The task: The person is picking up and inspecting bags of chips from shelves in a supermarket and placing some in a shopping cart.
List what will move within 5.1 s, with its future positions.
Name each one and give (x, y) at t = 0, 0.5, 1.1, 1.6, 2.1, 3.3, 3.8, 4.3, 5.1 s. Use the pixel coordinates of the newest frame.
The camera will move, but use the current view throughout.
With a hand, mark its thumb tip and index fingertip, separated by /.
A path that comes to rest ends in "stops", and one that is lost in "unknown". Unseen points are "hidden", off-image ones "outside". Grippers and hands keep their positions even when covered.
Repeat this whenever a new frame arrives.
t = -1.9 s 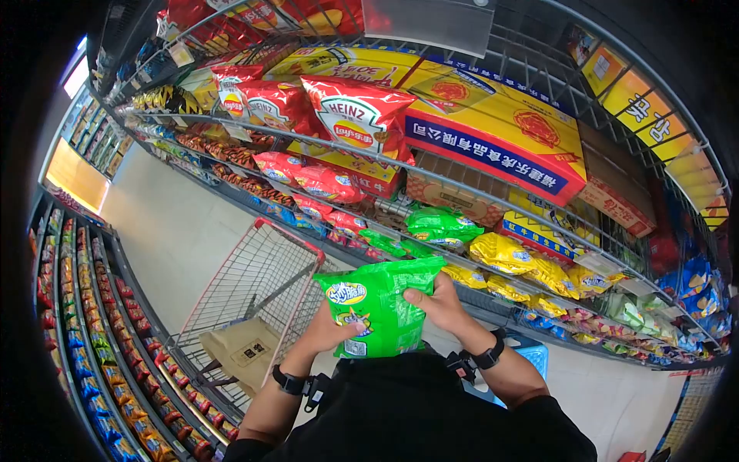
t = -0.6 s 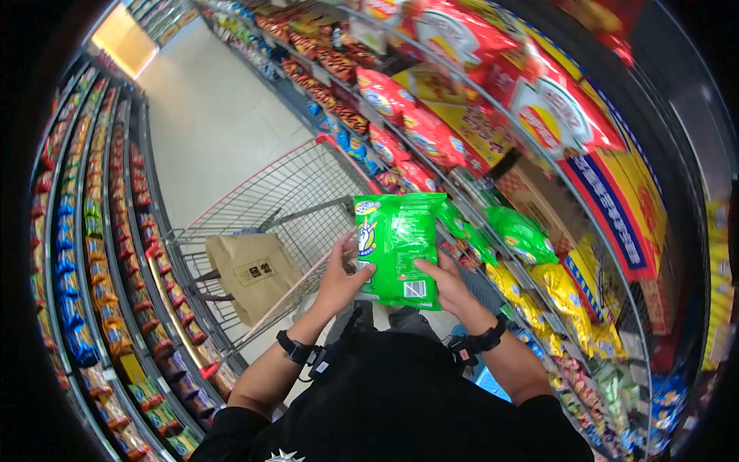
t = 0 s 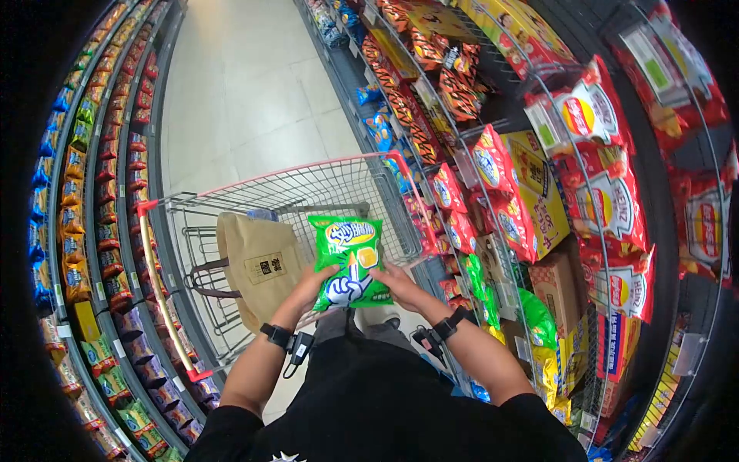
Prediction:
green Bugles snack bag: (349, 262) (320, 266) (351, 264) stops
yellow Bugles snack bag: (546, 370) (546, 370) (546, 370) (546, 370) (546, 370) (582, 340) (572, 336) (564, 368) (521, 335)
left hand: (335, 266)/(339, 258) (309, 262)/(306, 257) (384, 240)/(390, 238) (606, 368)/(600, 360) (620, 388)/(614, 380) (629, 405)/(621, 398) (626, 426)/(619, 417) (572, 383)/(596, 354) (551, 356)/(549, 339)
right hand: (371, 273)/(368, 266) (355, 269)/(356, 269) (465, 278)/(457, 275) (546, 325)/(539, 318) (563, 345)/(559, 339) (594, 369)/(601, 368) (587, 369)/(591, 367) (602, 396)/(603, 397) (566, 361)/(565, 345)

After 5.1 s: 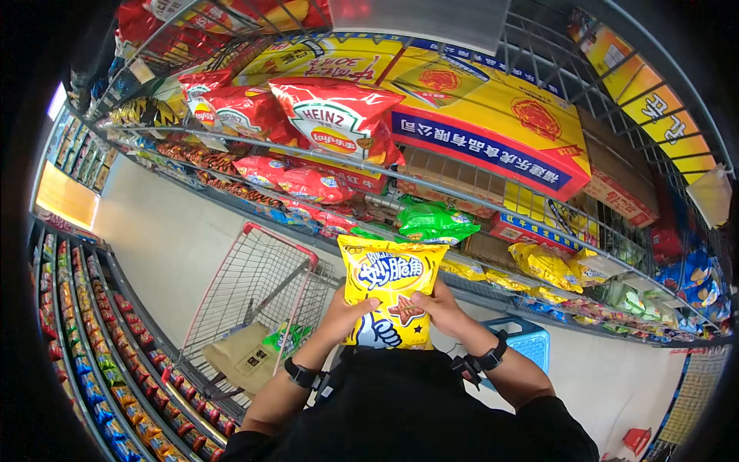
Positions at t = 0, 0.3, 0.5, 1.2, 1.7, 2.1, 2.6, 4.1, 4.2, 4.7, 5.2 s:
yellow Bugles snack bag: (389, 293) (416, 273) (416, 260) (413, 299) (418, 286) (391, 283) (363, 297) (273, 329) (277, 326) (273, 319) (273, 319)
red Bugles snack bag: (316, 185) (316, 185) (316, 185) (316, 185) (316, 185) (316, 185) (316, 185) (313, 210) (322, 205) (323, 203) (366, 344)
left hand: (379, 303)/(378, 285) (379, 286)/(367, 259) (407, 302)/(401, 268) (408, 317)/(410, 292) (419, 311)/(407, 265) (384, 287)/(385, 274) (338, 302)/(338, 294) (259, 332)/(258, 331) (268, 328)/(267, 327) (271, 305)/(273, 299) (346, 356)/(348, 308)
right hand: (409, 292)/(407, 273) (430, 278)/(428, 264) (428, 276)/(439, 250) (450, 292)/(446, 267) (452, 272)/(453, 256) (417, 293)/(405, 284) (373, 306)/(370, 292) (278, 233)/(275, 219) (294, 217)/(292, 204) (305, 224)/(308, 223) (391, 337)/(389, 333)

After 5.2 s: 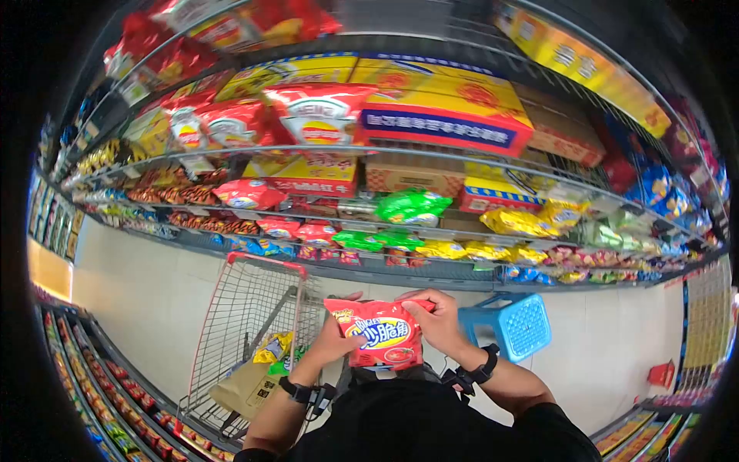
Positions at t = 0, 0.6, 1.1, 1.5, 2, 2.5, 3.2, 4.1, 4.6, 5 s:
red Bugles snack bag: (379, 333) (461, 344) (442, 355) (446, 352) (453, 349) (451, 351) (465, 321) (473, 356) (471, 353) (459, 327)
left hand: (367, 340)/(356, 295) (468, 344)/(461, 321) (440, 353)/(429, 334) (444, 351)/(435, 333) (450, 346)/(441, 327) (447, 350)/(440, 331) (437, 348)/(432, 327) (467, 380)/(461, 348) (466, 376)/(458, 347) (452, 348)/(429, 311)
right hand: (406, 305)/(403, 302) (491, 338)/(485, 321) (476, 362)/(465, 339) (473, 362)/(464, 343) (483, 358)/(472, 338) (480, 359)/(468, 341) (490, 334)/(483, 318) (512, 363)/(503, 328) (508, 357)/(501, 326) (488, 336)/(478, 321)

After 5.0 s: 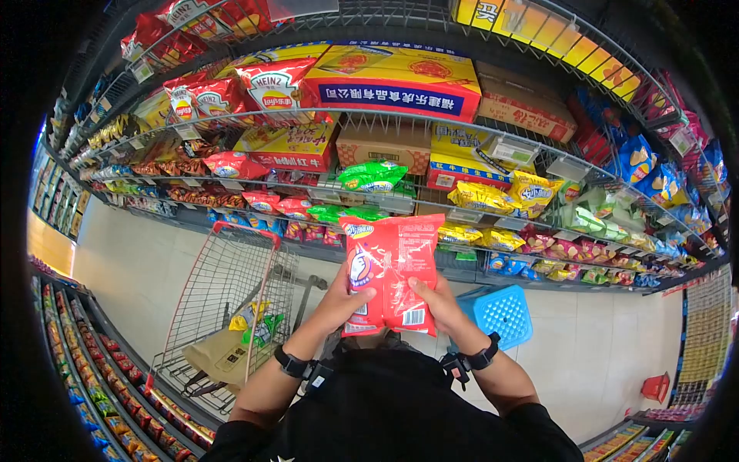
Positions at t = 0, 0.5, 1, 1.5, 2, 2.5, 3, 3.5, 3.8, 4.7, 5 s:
red Bugles snack bag: (390, 275) (381, 282) (350, 275) (273, 287) (258, 304) (256, 306) (254, 286) (253, 267) stops
red Lay's Heinz chip bag: (275, 89) (275, 89) (275, 89) (275, 89) (275, 89) (275, 89) (275, 89) (240, 83) (220, 139) (299, 234) (299, 252)
left hand: (373, 288)/(356, 251) (365, 278)/(363, 267) (319, 292)/(309, 274) (231, 283)/(243, 282) (230, 298)/(235, 298) (242, 297)/(238, 294) (238, 113)/(233, 87) (219, 129)/(211, 101) (201, 162)/(217, 127) (290, 237)/(287, 221) (288, 251)/(284, 238)
right hand: (410, 280)/(407, 269) (398, 278)/(391, 273) (333, 278)/(341, 259) (250, 274)/(257, 274) (244, 291)/(252, 290) (281, 212)/(282, 207) (287, 91)/(312, 61) (252, 126)/(271, 64) (228, 175)/(248, 108) (306, 235)/(312, 213) (305, 248)/(311, 226)

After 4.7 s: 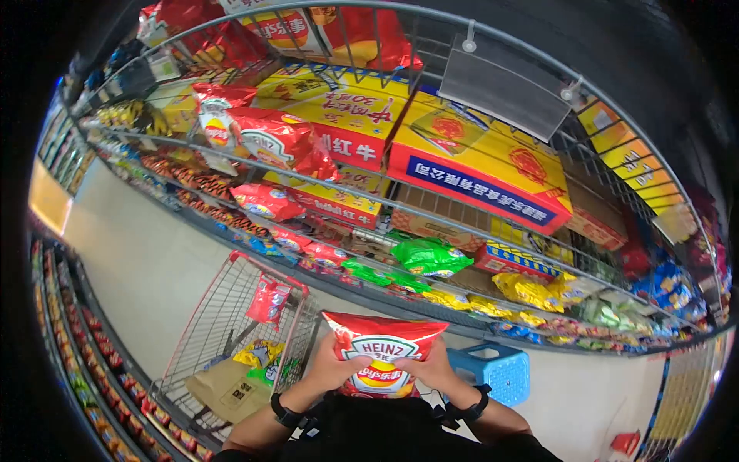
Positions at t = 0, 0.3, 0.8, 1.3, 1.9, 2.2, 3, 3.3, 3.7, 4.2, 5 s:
red Lay's Heinz chip bag: (380, 356) (376, 367) (291, 373) (260, 367) (256, 361) (253, 361) (250, 343) stops
left hand: (370, 359)/(362, 334) (361, 368)/(353, 346) (261, 379)/(256, 359) (227, 370)/(225, 354) (226, 361)/(226, 343) (219, 357)/(218, 340) (221, 358)/(219, 337) stops
right hand: (393, 363)/(395, 333) (386, 370)/(387, 338) (274, 381)/(274, 354) unknown

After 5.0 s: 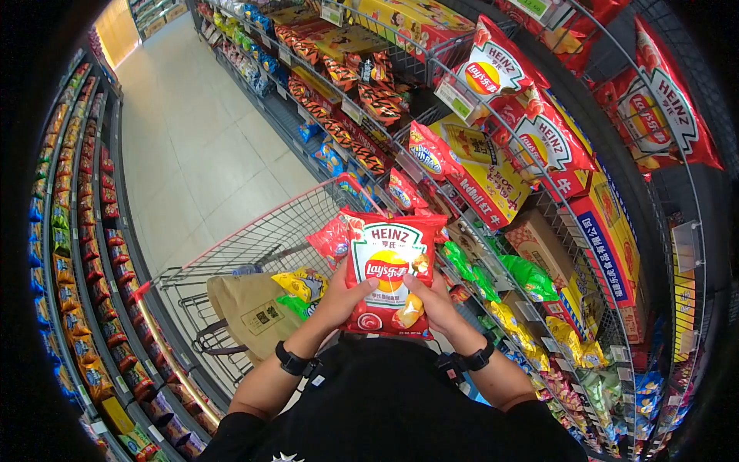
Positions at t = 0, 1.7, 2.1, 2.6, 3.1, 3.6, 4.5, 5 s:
red Lay's Heinz chip bag: (389, 273) hidden (389, 271) (388, 271) (394, 263) (400, 255) (395, 269) (395, 273)

